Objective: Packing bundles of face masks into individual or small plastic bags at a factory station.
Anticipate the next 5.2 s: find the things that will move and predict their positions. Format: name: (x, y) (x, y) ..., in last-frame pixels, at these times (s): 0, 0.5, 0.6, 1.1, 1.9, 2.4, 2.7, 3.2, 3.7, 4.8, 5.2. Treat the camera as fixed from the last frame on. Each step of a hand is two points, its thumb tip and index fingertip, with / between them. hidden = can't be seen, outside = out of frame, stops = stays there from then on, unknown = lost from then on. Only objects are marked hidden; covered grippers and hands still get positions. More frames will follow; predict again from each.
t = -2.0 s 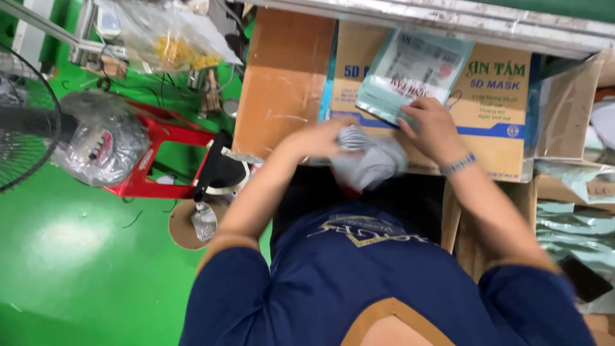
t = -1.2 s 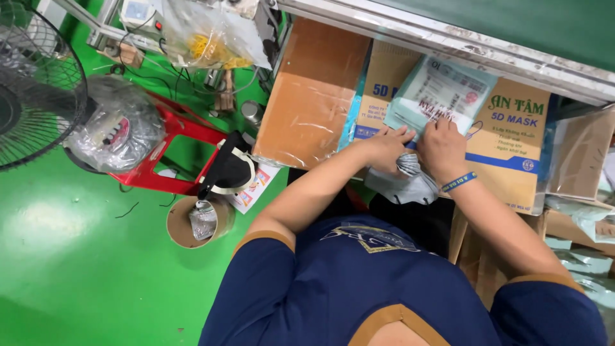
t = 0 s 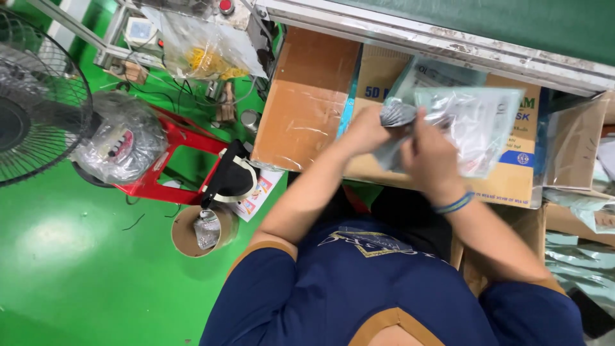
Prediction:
bundle of grey face masks: (404, 130) (440, 163) (431, 197) (428, 198) hidden hidden hidden hidden hidden hidden hidden
pale green printed mask bag: (466, 130) (440, 162) (437, 194) (435, 188) hidden hidden hidden hidden hidden hidden hidden
bundle of grey face masks: hidden hidden hidden hidden hidden outside outside (397, 123) (390, 153) (360, 145) (395, 183)
pale green printed mask bag: (437, 79) (437, 79) (437, 79) (437, 79) (437, 79) (437, 79) (437, 79) (437, 79) (437, 79) (437, 79) (428, 103)
left hand: (400, 134)/(401, 121) (410, 177)/(423, 169) (424, 201)/(435, 184) (422, 173)/(422, 163) (385, 119)/(387, 89) outside outside (375, 149)/(357, 81) (380, 155)/(383, 132) (358, 155)/(369, 143) (392, 179)/(401, 151)
right hand: (415, 138)/(419, 115) (407, 186)/(405, 161) (425, 187)/(431, 158) (441, 178)/(436, 169) (573, 110)/(572, 101) (488, 141)/(481, 138) (439, 103)/(442, 93) (403, 147)/(407, 130) (396, 175)/(406, 141) (408, 150)/(410, 135) (419, 139)/(423, 134)

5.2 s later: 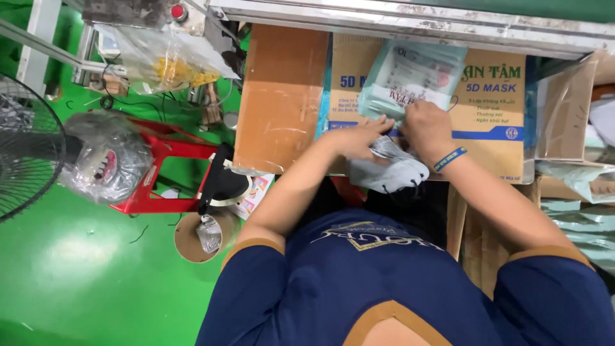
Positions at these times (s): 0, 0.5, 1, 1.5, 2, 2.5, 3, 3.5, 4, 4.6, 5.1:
bundle of grey face masks: (389, 168) (395, 155) (401, 111) (407, 202) (399, 207) (418, 211) (433, 213) outside hidden hidden hidden
pale green printed mask bag: (413, 82) (407, 97) (432, 102) (406, 199) (398, 201) (417, 207) (433, 208) outside hidden hidden hidden
bundle of grey face masks: hidden hidden hidden outside outside outside outside outside outside outside (403, 107)
left hand: (386, 165)/(392, 135) (379, 155)/(389, 141) (384, 119)/(387, 107) (403, 200)/(406, 192) (395, 181)/(391, 170) (403, 188)/(399, 179) (403, 201)/(385, 189) (353, 107)/(352, 97) outside outside (388, 135)/(396, 53)
right hand: (409, 119)/(412, 114) (417, 105)/(407, 103) (386, 143)/(388, 110) (404, 184)/(413, 146) (421, 175)/(417, 167) (447, 182)/(443, 174) (484, 182)/(481, 179) (543, 96)/(539, 83) (506, 63)/(497, 67) (360, 52)/(379, 1) (400, 131)/(414, 105)

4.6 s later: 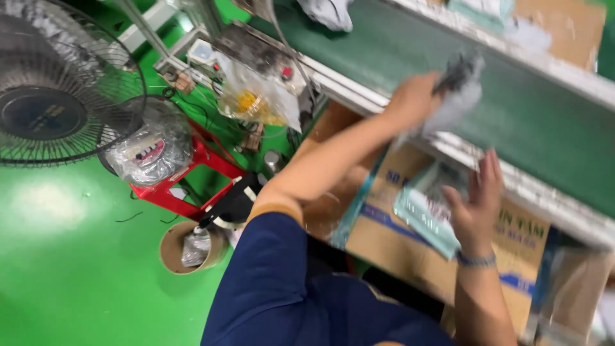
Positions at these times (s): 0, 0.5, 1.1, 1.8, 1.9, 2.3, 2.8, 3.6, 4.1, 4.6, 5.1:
bundle of grey face masks: (455, 91) (471, 257) (437, 252) (435, 269) (433, 282) (440, 272) (428, 267) (440, 257) (429, 268) (450, 283) (426, 277)
pale green printed mask bag: (432, 210) (432, 210) (432, 210) (432, 210) (432, 210) (432, 210) (432, 210) (432, 210) (432, 210) (432, 210) (461, 208)
left hand: (445, 93)/(445, 81) (447, 273)/(485, 216) (419, 271)/(435, 227) (419, 291)/(435, 250) (421, 284)/(436, 254) (425, 283)/(440, 267) (419, 277)/(440, 238) (423, 271)/(438, 253) (421, 270)/(436, 243) (426, 301)/(442, 263) (420, 279)/(438, 243)
right hand: (445, 190)/(478, 163) (453, 267)/(475, 252) (427, 255)/(454, 235) (424, 288)/(445, 255) (431, 292)/(449, 268) (499, 279)/(506, 269) (427, 273)/(443, 255) (451, 290)/(464, 257) (426, 271)/(439, 255) (428, 287)/(437, 262) (448, 246)/(452, 244)

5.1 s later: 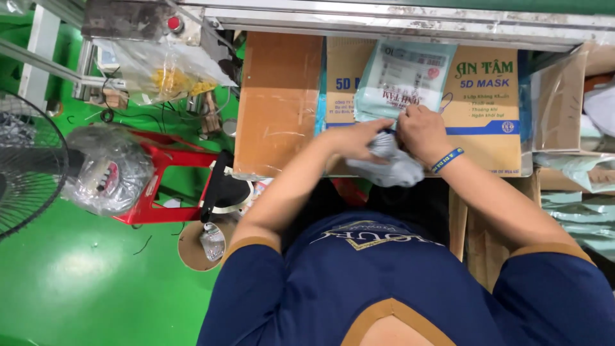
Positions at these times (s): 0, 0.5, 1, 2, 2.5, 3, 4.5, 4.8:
bundle of grey face masks: (387, 161) (405, 164) (400, 110) (410, 191) (394, 187) hidden hidden hidden
pale green printed mask bag: (406, 82) (405, 91) (452, 100) (411, 184) (404, 180) hidden hidden hidden
bundle of grey face masks: hidden hidden hidden hidden hidden outside (386, 120) (379, 138)
left hand: (384, 166)/(391, 125) (392, 169)/(401, 140) (383, 127)/(384, 112) (398, 167)/(391, 141) (372, 175)/(377, 167) (352, 75)/(347, 27) (380, 148)/(381, 105) (377, 160)/(376, 117)
right hand: (404, 125)/(406, 121) (412, 102)/(401, 101) (397, 136)/(402, 98) (424, 163)/(416, 158) (421, 181)/(413, 159) unknown

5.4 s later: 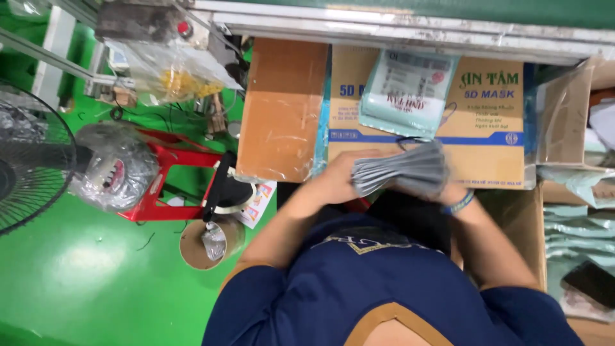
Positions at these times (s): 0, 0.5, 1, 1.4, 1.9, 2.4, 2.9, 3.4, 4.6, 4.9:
bundle of grey face masks: (401, 169) (395, 176) (392, 181) (366, 148) (388, 138) (414, 150) (398, 196) (403, 202) (488, 118) hidden
pale green printed mask bag: (407, 93) (413, 88) (413, 104) (432, 113) (430, 125) (420, 147) (395, 193) (405, 197) (488, 109) hidden
left hand: (381, 178)/(389, 153) (391, 178)/(403, 134) (379, 176)/(396, 164) (365, 148)/(369, 135) (377, 150)/(385, 139) (389, 161)/(401, 156) (408, 211)/(419, 198) (392, 179)/(388, 157) (344, 131)/(343, 114) (306, 68)/(291, 31)
right hand: (405, 139)/(401, 120) (409, 130)/(411, 128) (410, 117)/(394, 113) (415, 138)/(409, 121) (382, 161)/(385, 127) (385, 187)/(382, 153) (404, 195)/(401, 161) (412, 177)/(408, 173) (460, 161)/(461, 151) (592, 68)/(572, 74)

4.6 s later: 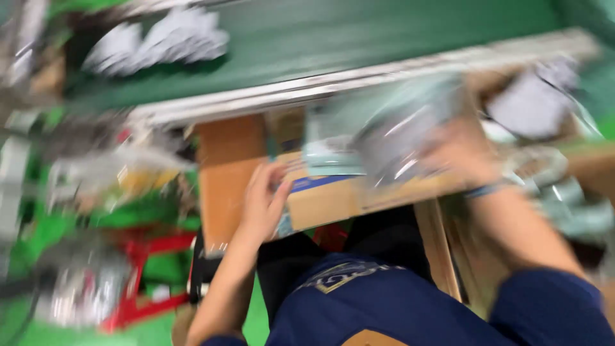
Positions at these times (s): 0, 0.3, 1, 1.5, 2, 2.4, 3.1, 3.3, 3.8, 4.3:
bundle of grey face masks: (184, 37) (184, 37) (223, 19) (327, 159) (335, 196) (361, 181) (348, 217) (355, 220) (331, 190) (346, 166)
pale green printed mask bag: (334, 139) (334, 139) (334, 139) (334, 139) (334, 139) (334, 139) (339, 139) (342, 137) (329, 152) (344, 162)
left hand: (294, 184)/(289, 170) (247, 139)/(226, 114) (210, 22)/(205, 20) (311, 182)/(288, 141) (328, 213)/(318, 179) (331, 229)/(317, 179) (342, 223)/(339, 174) (347, 222)/(349, 201) (314, 202)/(322, 184) (328, 187)/(330, 175)
right hand: (402, 181)/(402, 172) (470, 84)/(459, 91) (314, 115)/(313, 100) (340, 182)/(338, 162) (341, 207)/(338, 186) (343, 221)/(336, 204) (352, 177)/(353, 172) (355, 163)/(353, 154) (352, 171)/(340, 166) (339, 206)/(327, 179)

